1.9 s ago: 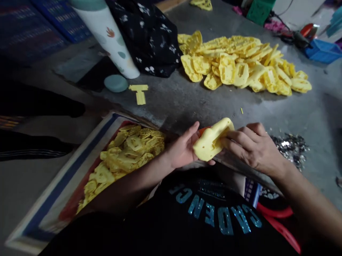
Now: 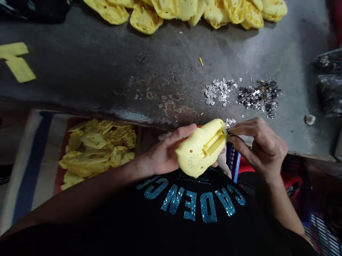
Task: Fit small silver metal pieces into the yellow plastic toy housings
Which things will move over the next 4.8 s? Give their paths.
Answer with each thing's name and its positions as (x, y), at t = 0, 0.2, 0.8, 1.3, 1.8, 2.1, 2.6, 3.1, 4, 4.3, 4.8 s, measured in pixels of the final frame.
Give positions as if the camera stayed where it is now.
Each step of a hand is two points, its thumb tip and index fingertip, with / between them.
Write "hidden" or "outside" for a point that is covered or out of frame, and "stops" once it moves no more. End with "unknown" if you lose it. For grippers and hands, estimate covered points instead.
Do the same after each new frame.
yellow plastic toy housing: (201, 148) (201, 153) (202, 154) (202, 153) (201, 153) (203, 157) (205, 161) (213, 172) (206, 148) (182, 132) (198, 150)
red tape strip: hidden hidden hidden hidden hidden hidden hidden (221, 142) (211, 111) (197, 95) hidden
left hand: (195, 125)/(222, 138) (193, 130)/(217, 140) (192, 131)/(214, 135) (195, 131)/(214, 135) (192, 129)/(215, 134) (197, 138)/(216, 133) (203, 151)/(215, 135) (215, 183)/(223, 145) (195, 177)/(204, 117) (164, 108)/(195, 99) (194, 123)/(220, 126)
right hand: (231, 137)/(229, 135) (229, 141)/(224, 138) (227, 143)/(219, 140) (228, 142)/(219, 136) (229, 145)/(222, 141) (229, 140)/(228, 129) (221, 146)/(219, 132) (226, 152)/(226, 145) (228, 139)/(226, 131) (243, 116)/(240, 117) (217, 139)/(215, 141)

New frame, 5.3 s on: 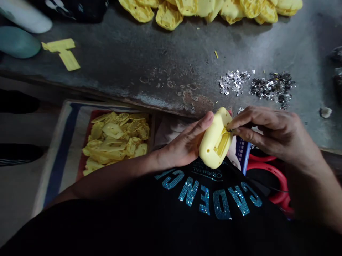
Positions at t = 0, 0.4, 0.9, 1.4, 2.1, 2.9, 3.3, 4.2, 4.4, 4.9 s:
yellow plastic toy housing: (216, 138) (217, 141) (221, 142) (218, 136) (222, 136) (229, 124) (220, 111) (218, 118) (223, 124) (223, 129)
small silver metal piece: hidden hidden hidden hidden hidden hidden hidden (253, 112) (250, 119) (234, 124)
left hand: (217, 111)/(234, 117) (219, 113)/(236, 120) (225, 119)/(235, 121) (217, 109)/(234, 117) (228, 123)/(227, 117) (225, 126)/(224, 122) (222, 101)/(222, 93) (220, 99)/(232, 110) (223, 104)/(234, 116) (221, 110)/(236, 118)
right hand: (232, 134)/(226, 134) (232, 137)/(231, 134) (230, 133)/(236, 129) (239, 127)/(234, 128) (227, 132)/(224, 112) (235, 125)/(245, 104) (253, 94)/(251, 89) (254, 114)/(253, 114) (251, 121)/(252, 119) (238, 128)/(235, 126)

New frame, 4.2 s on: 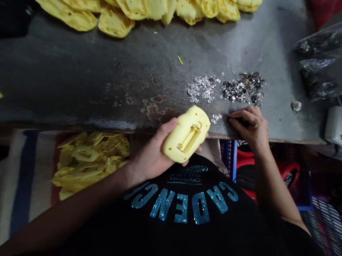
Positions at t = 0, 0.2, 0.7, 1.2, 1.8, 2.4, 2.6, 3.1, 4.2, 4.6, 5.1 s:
yellow plastic toy housing: (186, 134) (193, 141) (191, 148) (193, 149) (192, 149) (196, 151) (195, 156) (192, 165) hidden hidden hidden
small silver metal piece: (229, 117) (221, 130) (203, 141) hidden hidden hidden hidden hidden hidden hidden hidden
red tape strip: hidden hidden hidden hidden hidden (189, 128) (191, 133) (183, 148) (1, 164) (94, 124) (129, 131)
left hand: (183, 116)/(203, 122) (186, 122)/(206, 128) (182, 130)/(206, 132) (184, 129)/(204, 134) (179, 131)/(201, 133) (194, 159)/(197, 129) (192, 177)/(194, 134) (189, 191)/(187, 152) (26, 183)/(12, 168) (63, 139)/(85, 130) (121, 153)/(129, 129)
right hand: (230, 119)/(230, 119) (223, 132)/(223, 130) (209, 143)/(202, 145) (208, 147)/(200, 145) (214, 147)/(199, 144) (198, 151)/(201, 124) (198, 151)/(202, 128) (195, 165)/(209, 136) (175, 117)/(160, 103) (111, 134)/(76, 113) (143, 136)/(142, 140)

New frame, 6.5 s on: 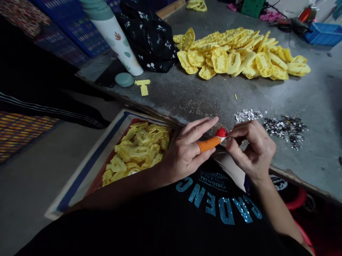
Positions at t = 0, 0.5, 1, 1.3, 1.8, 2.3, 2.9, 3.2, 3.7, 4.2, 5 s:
red tape strip: (222, 133) (219, 137) (220, 159) (221, 178) (217, 181) (223, 160) (219, 140) (222, 143) (224, 150) hidden hidden
left hand: (212, 150)/(228, 140) (211, 149)/(223, 143) (215, 166)/(223, 164) (216, 178)/(225, 175) (204, 176)/(214, 181) (213, 168)/(213, 153) (212, 144)/(218, 139) (216, 146)/(220, 137) (215, 151)/(222, 146) (205, 138)/(210, 130) (231, 162)/(231, 160)
right hand: (230, 137)/(229, 142) (224, 141)/(226, 145) (225, 146)/(230, 153) (235, 151)/(235, 149) (217, 180)/(227, 186) (215, 170)/(216, 172) (217, 154)/(218, 148) (219, 147)/(225, 155) (223, 155)/(231, 164) unknown

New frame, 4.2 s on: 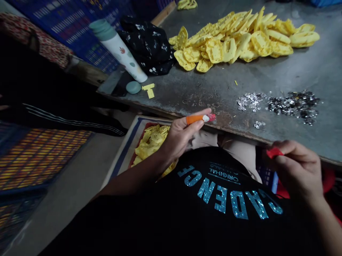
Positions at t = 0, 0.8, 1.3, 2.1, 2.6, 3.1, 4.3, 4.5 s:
left hand: (206, 122)/(211, 113) (232, 138)/(233, 137) (232, 149)/(236, 145) (231, 158)/(239, 158) (228, 167)/(236, 166) unknown

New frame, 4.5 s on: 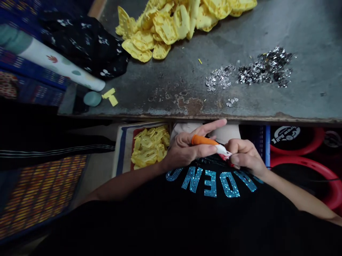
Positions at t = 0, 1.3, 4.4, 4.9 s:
left hand: (218, 151)/(220, 150) (189, 118)/(198, 116) (76, 18)/(58, 5) (85, 8)/outside
right hand: (229, 158)/(237, 165) (247, 150)/(249, 153) unknown

